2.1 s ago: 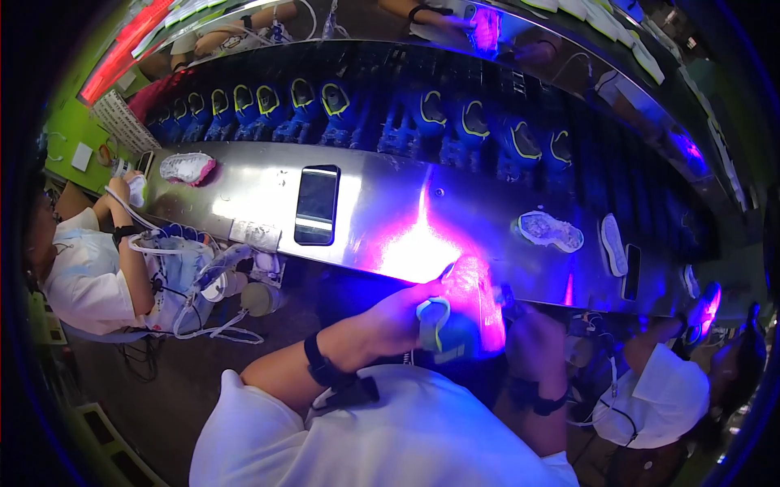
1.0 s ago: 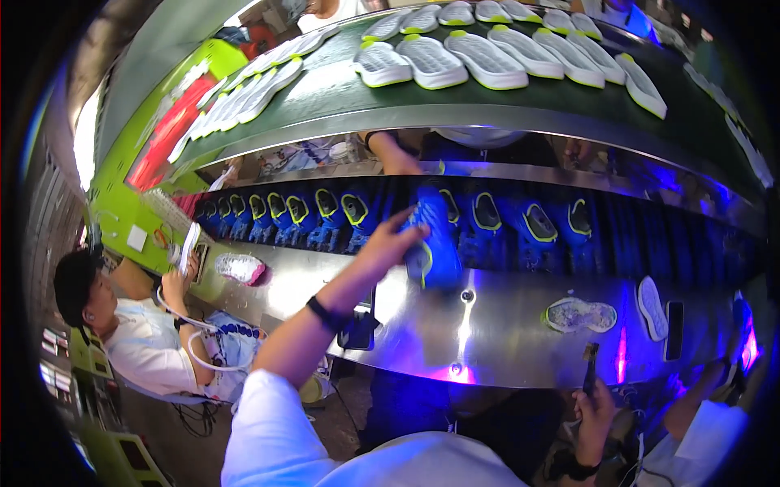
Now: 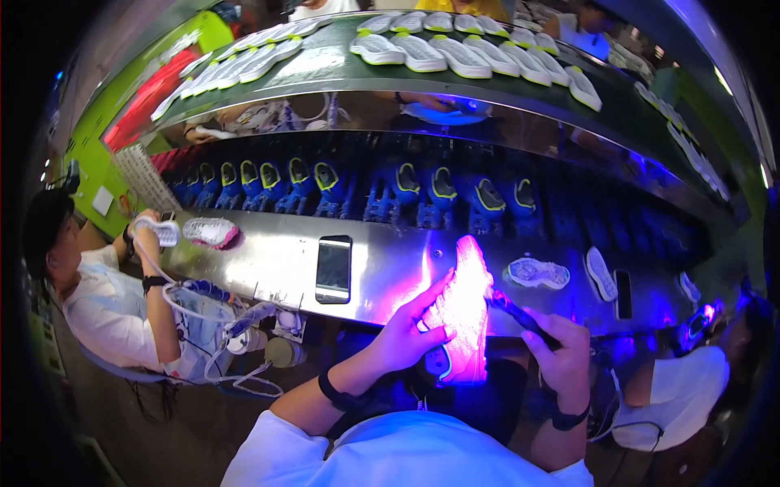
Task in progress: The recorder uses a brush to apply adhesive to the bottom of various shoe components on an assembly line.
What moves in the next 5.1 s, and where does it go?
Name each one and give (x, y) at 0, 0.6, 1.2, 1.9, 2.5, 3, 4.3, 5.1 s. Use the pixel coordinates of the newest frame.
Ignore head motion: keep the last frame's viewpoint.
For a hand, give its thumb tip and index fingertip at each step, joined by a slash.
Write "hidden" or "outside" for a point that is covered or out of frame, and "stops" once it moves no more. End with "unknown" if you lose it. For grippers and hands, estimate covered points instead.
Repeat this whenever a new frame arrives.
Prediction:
black-handled adhesive brush: (522, 318) (518, 362) (537, 270) (560, 287) (540, 319) (495, 325) (539, 313) (541, 304)
blue shoe upper with lime collar: (461, 313) (275, 332) (485, 282) (527, 298) (504, 313) (446, 257) (346, 167) (346, 167)
blue shoe upper with lime collar: (442, 190) (442, 190) (442, 190) (442, 190) (442, 190) (442, 190) (448, 265) (449, 312)
left hand: (453, 333)/(451, 275) (284, 344)/(314, 278) (472, 313)/(468, 262) (510, 327)/(512, 280) (494, 333)/(488, 287) (441, 258)/(436, 227) (420, 288)/(443, 255) (457, 309)/(475, 290)
right hand: (530, 337)/(535, 307) (513, 386)/(520, 365) (539, 289)/(540, 264) (561, 304)/(565, 279) (541, 337)/(543, 314) (494, 341)/(497, 319) (535, 329)/(543, 311) (535, 318)/(541, 296)

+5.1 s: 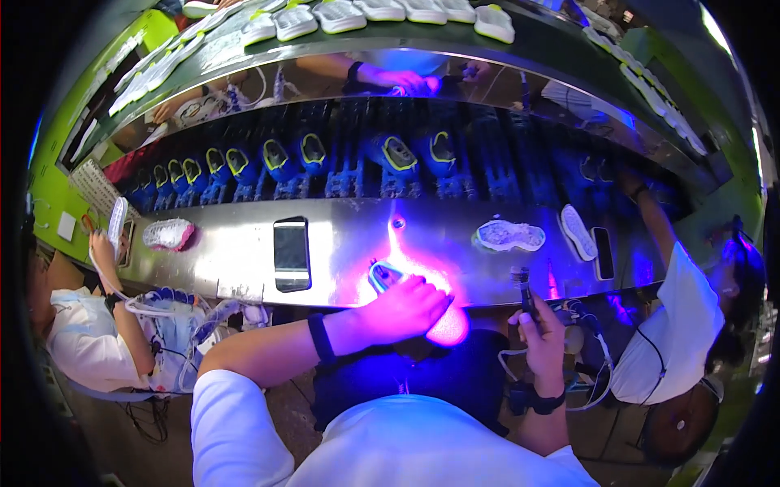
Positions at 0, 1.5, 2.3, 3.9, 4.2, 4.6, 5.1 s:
black-handled adhesive brush: (526, 298) (455, 314) (493, 352) (487, 306) (495, 295) (505, 318) (484, 350)
blue shoe upper with lime collar: (420, 304) (405, 315) (441, 304) (433, 313) (447, 305) (458, 292) (407, 315)
left hand: (427, 315)/(445, 291) (408, 342)/(414, 311) (461, 328)/(460, 283) (432, 353)/(425, 293) (448, 326)/(434, 295) (462, 306)/(453, 290) (413, 315)/(409, 299)
right hand: (521, 316)/(525, 288) (459, 325)/(454, 305) (494, 369)/(489, 343) (494, 321)/(489, 292) (496, 315)/(491, 289) (509, 335)/(503, 315) (492, 368)/(485, 342)

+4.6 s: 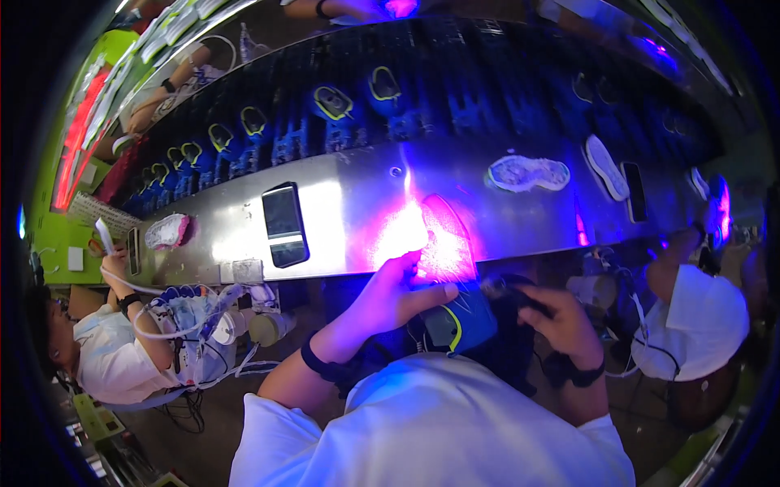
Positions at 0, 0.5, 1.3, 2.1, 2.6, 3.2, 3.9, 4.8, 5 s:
black-handled adhesive brush: (517, 295) (489, 340) (485, 271) (432, 332) (544, 272) (530, 252) (524, 261) (481, 275) (437, 274)
blue shoe upper with lime collar: (452, 274) (372, 321) (400, 283) (219, 327) (197, 166) (192, 158) stops
blue shoe upper with lime collar: (333, 107) (333, 107) (333, 107) (333, 107) (333, 107) (250, 142) (227, 144) stops
blue shoe upper with lime collar: (385, 93) (385, 93) (385, 93) (385, 93) (385, 93) (385, 93) (280, 120) (345, 293) (367, 299)
left hand: (458, 292)/(451, 266) (398, 308)/(398, 281) (388, 271)/(430, 294) (315, 293)/(304, 221) (252, 128)/(237, 130) (301, 130)/(280, 120) (310, 119)/(300, 106) (398, 314)/(362, 263) (400, 341)/(374, 301)
right hand: (521, 317)/(515, 291) (498, 361)/(489, 331) (499, 290)/(488, 257) (437, 350)/(430, 319) (539, 300)/(541, 282) (526, 281)/(527, 264) (524, 284)/(533, 254) (479, 295)/(482, 262) (450, 291)/(446, 262)

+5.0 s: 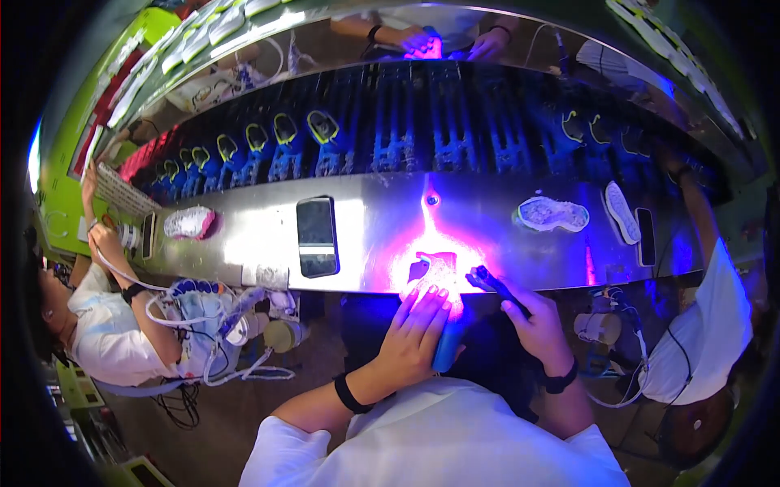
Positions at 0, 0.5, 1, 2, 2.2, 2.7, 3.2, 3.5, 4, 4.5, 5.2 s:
black-handled adhesive brush: (498, 289) (494, 302) (498, 316) (549, 318) (560, 295) (553, 285) (551, 292) (541, 298) (548, 312) (565, 339) (572, 292)
blue shoe upper with lime collar: (440, 304) (441, 309) (441, 303) (491, 267) (498, 258) (478, 263) (493, 308) (502, 305) (510, 297) (501, 298) (510, 292)
left hand: (460, 346)/(449, 306) (441, 345)/(455, 319) (444, 343)/(456, 308) (517, 299)/(513, 239) (526, 286)/(519, 223) (475, 293)/(486, 229) (487, 352)/(480, 283) (507, 332)/(487, 280) (509, 305)/(492, 283) (507, 288)/(474, 273) (471, 278)/(509, 309)
right hand: (509, 305)/(508, 279) (497, 322)/(497, 296) (502, 335)/(498, 307) (547, 335)/(552, 305) (565, 315)/(566, 284) (552, 302)/(550, 273) (553, 312)/(550, 281) (543, 320)/(541, 291) (551, 328)/(546, 302) (569, 358)/(566, 328) (577, 309)/(573, 280)

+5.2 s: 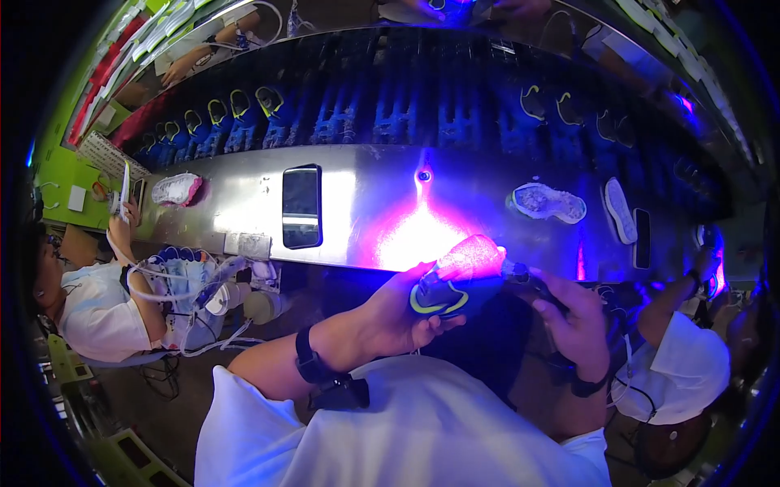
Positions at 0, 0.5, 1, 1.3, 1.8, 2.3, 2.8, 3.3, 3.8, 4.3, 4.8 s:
black-handled adhesive brush: (534, 285) (516, 281) (529, 252) (507, 291) (567, 269) (557, 259) (559, 252) (582, 248) (577, 268) (571, 273) (467, 269)
blue shoe upper with lime collar: (458, 278) (453, 301) (449, 271) (430, 208) (322, 110) (279, 100) stops
blue shoe upper with lime collar: (530, 110) (530, 110) (530, 110) (530, 110) (530, 110) (498, 83) (430, 65) (368, 96) stops
blue shoe upper with lime collar: (568, 116) (568, 116) (568, 116) (568, 116) (568, 116) (568, 116) (568, 116) (599, 87) (570, 148) (447, 267) (389, 286)
left hand: (423, 257)/(463, 296) (436, 292)/(461, 278) (442, 321)/(441, 231) (430, 207)/(423, 170) (324, 84)/(313, 80) (520, 117)/(513, 73) (455, 69)/(436, 40) (555, 111)/(554, 59) (507, 204)/(528, 147) (459, 277)/(477, 253) (413, 325)/(396, 281)
right hand: (539, 305)/(536, 272) (512, 304)/(518, 270) (528, 284)/(534, 241) (512, 312)/(517, 276) (563, 292)/(569, 272) (552, 286)/(563, 263) (557, 276)/(564, 253) (578, 270)/(582, 256) (571, 291)/(575, 274) (560, 293)/(566, 270) (475, 286)/(480, 264)

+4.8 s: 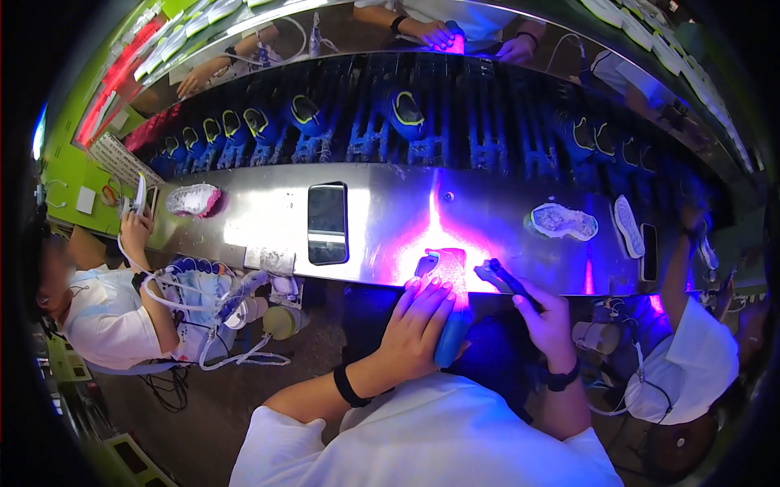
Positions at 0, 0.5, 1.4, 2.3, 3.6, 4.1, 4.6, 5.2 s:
black-handled adhesive brush: (511, 284) (496, 310) (524, 335) (572, 287) (565, 290) (559, 300) (542, 342) (583, 302)
blue shoe upper with lime collar: (446, 302) (442, 298) (469, 302) (511, 243) (511, 302) (516, 302) (474, 287) (507, 299)
left hand: (466, 340)/(454, 297) (441, 335)/(453, 307) (480, 338)/(491, 296) (539, 269)/(525, 214) (515, 331)/(496, 273) (523, 319)/(510, 287) (483, 295)/(467, 266) (482, 276)/(499, 287)
right hand: (519, 299)/(522, 279) (498, 323)/(499, 304) (525, 351)/(523, 330) (569, 302)/(575, 279) (566, 307)/(569, 283) (558, 317)/(560, 294) (544, 359)/(545, 336) (585, 316)/(591, 290)

